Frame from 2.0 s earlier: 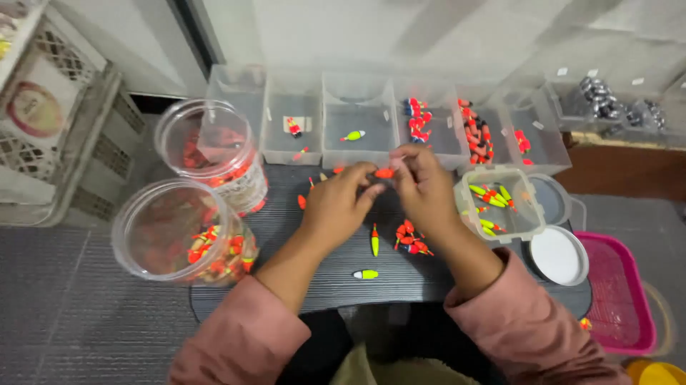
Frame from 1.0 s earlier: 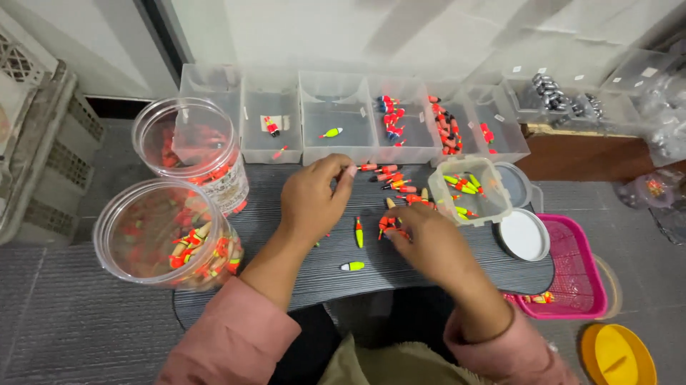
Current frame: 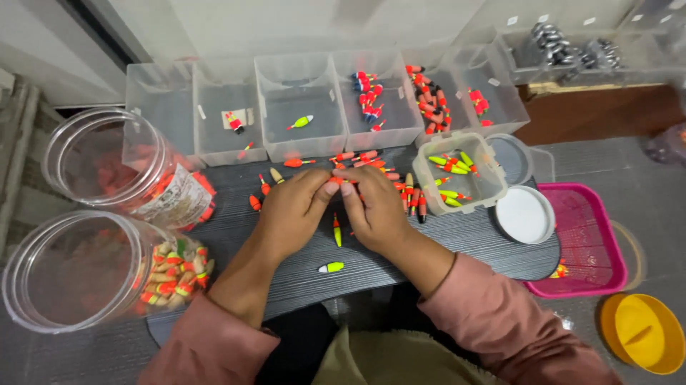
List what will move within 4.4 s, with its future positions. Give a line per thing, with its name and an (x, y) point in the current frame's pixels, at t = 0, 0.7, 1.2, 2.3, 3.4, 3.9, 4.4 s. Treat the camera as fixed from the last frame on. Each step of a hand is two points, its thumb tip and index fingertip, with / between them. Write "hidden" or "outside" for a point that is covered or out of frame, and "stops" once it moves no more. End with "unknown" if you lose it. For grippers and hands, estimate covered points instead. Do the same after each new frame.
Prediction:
orange oval float: (336, 181) (335, 179) (332, 176) (338, 153) hidden hidden hidden
small red and dark float: hidden hidden hidden (340, 264) (350, 226) (371, 216) (367, 211)
left hand: (336, 184)/(337, 184) (329, 176)/(328, 182) (334, 179)/(338, 172) (331, 182)/(321, 146) (336, 192)/(341, 174) (359, 212)/(368, 217) (359, 212)/(364, 208)
right hand: (346, 185)/(333, 172) (340, 186)/(337, 186) (343, 185)/(336, 188) (345, 164)/(341, 163) (345, 234)/(347, 222) (381, 219)/(381, 214) (379, 215)/(371, 216)

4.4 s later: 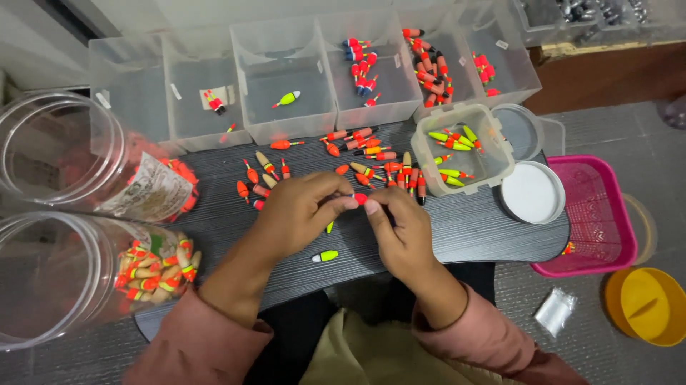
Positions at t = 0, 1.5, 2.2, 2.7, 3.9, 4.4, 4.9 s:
left hand: (351, 200)/(356, 195) (309, 161)/(319, 165) (295, 154)/(306, 163) (319, 165)/(316, 157) (334, 144)/(327, 153) (335, 143)/(342, 162) (321, 137)/(334, 149)
right hand: (372, 202)/(364, 204) (323, 164)/(317, 155) (326, 161)/(321, 163) (332, 156)/(328, 164) (331, 154)/(332, 144) (348, 129)/(348, 131) (354, 125)/(347, 152)

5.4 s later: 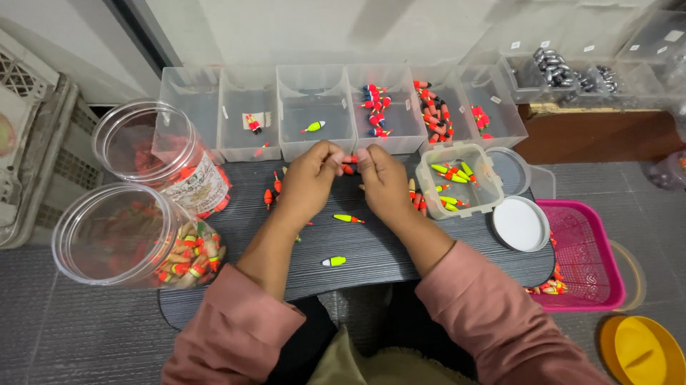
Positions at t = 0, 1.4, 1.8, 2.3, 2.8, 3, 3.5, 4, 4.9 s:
tan float with yellow and orange bands: hidden (358, 170) (361, 166) (364, 165) (367, 166) (363, 165) (109, 224) hidden hidden
yellow float with white end: (334, 261) (334, 261) (334, 261) (334, 261) (334, 261) (334, 261) (334, 261) (334, 261) (343, 231)
left hand: (337, 156)/(345, 162) (350, 166)/(353, 158) (352, 161)/(355, 170) (355, 163)/(356, 172) (357, 170)/(361, 164) (360, 172)/(360, 162) (120, 240)/(101, 243) (310, 261)/(280, 226) (361, 252)/(321, 175)
right hand: (363, 148)/(362, 168) (366, 182)/(369, 170) (369, 161)/(358, 155) (375, 157)/(366, 151) (378, 156)/(369, 148) (378, 154)/(370, 146) (402, 150)/(388, 141) (393, 248)/(400, 207) (378, 214)/(378, 185)

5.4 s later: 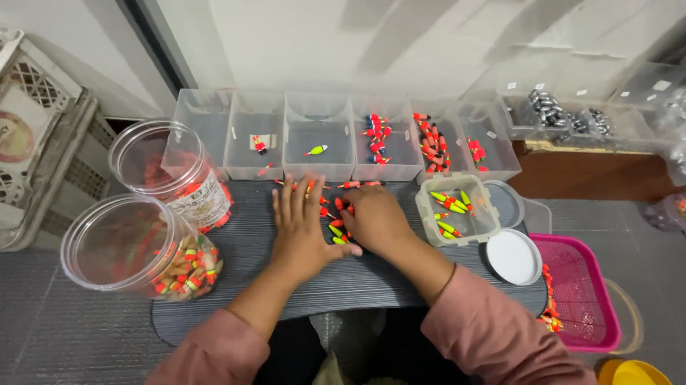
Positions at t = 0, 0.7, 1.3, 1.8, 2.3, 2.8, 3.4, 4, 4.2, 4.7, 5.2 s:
handful of mixed colourful floats: hidden hidden hidden hidden hidden hidden hidden hidden (576, 290) (583, 299) (556, 177)
left hand: (360, 252)/(323, 178) (330, 205)/(329, 201) (332, 205)/(331, 198) (328, 203)/(322, 194) (304, 199)/(308, 189) (312, 193)/(311, 189) (301, 189)/(300, 185) (297, 187)/(301, 182) (299, 190)/(302, 185) (302, 192)/(304, 188) (303, 195)/(308, 193)
right hand: (344, 213)/(345, 203) (341, 197)/(339, 200) (343, 198)/(340, 203) (337, 196)/(335, 196) (212, 171)/(215, 136) (578, 296)/(577, 280) (519, 298)/(535, 274) (525, 284)/(537, 269) (556, 290)/(568, 277) (567, 290)/(578, 280) (529, 186)/(537, 152)

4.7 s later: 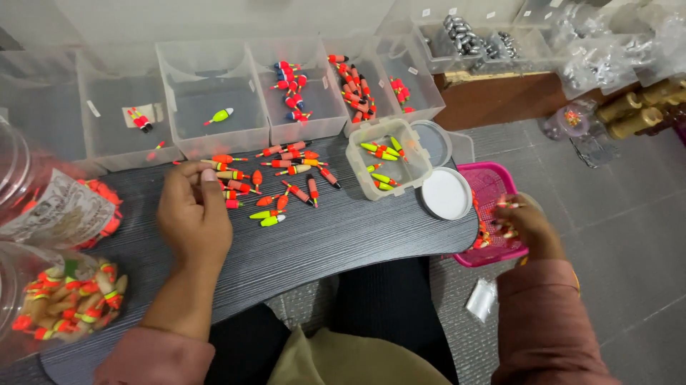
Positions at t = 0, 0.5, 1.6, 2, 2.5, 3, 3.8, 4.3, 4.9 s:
handful of mixed colourful floats: (506, 217) (481, 109) (265, 205) (266, 197) (257, 197) (254, 197) (255, 185) stops
left hand: (204, 173)/(207, 167) (207, 177)/(213, 173) (300, 234)/(252, 161) (243, 180)/(172, 154) (220, 171)/(181, 137) (219, 175)/(187, 143) (265, 207)/(258, 192) (257, 197)/(256, 190) (259, 200)/(256, 198)
right hand: (493, 213)/(501, 201) (456, 123)/(460, 84) (257, 192)/(224, 167) (300, 197)/(288, 168) (261, 240)/(283, 183) (276, 192)/(273, 173) (283, 196)/(271, 187) (286, 197)/(267, 191) (283, 198)/(271, 186)

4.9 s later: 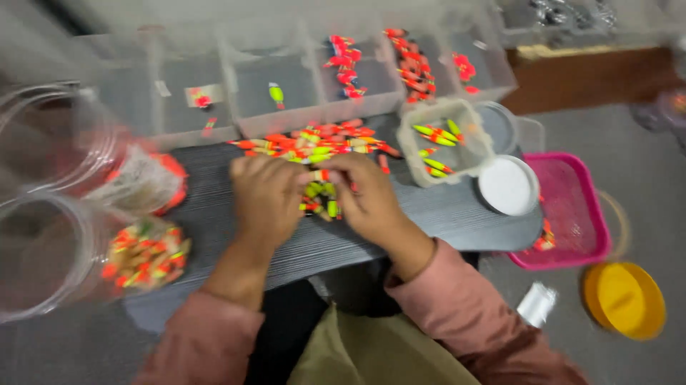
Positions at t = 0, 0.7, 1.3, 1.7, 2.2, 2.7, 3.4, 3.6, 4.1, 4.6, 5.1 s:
tan float with yellow and orange bands: (315, 175) (29, 277) hidden hidden hidden hidden hidden hidden hidden hidden hidden
left hand: (310, 176)/(307, 174) outside (286, 222)/(283, 208) (275, 217)/(281, 219) (277, 216)/(285, 224) (276, 221)/(283, 230) (24, 326)/(48, 327) (262, 234)/(260, 220) (288, 219)/(296, 223) (273, 219)/(285, 228) (273, 219)/(285, 228)
right hand: (334, 176)/(322, 163) (305, 213)/(309, 204) (298, 211)/(296, 203) (295, 217)/(289, 203) (299, 206)/(295, 194) (296, 210)/(297, 200) (305, 239)/(306, 226) (307, 216)/(299, 205) (302, 214)/(295, 205) (302, 218)/(299, 205) (310, 210)/(308, 202)

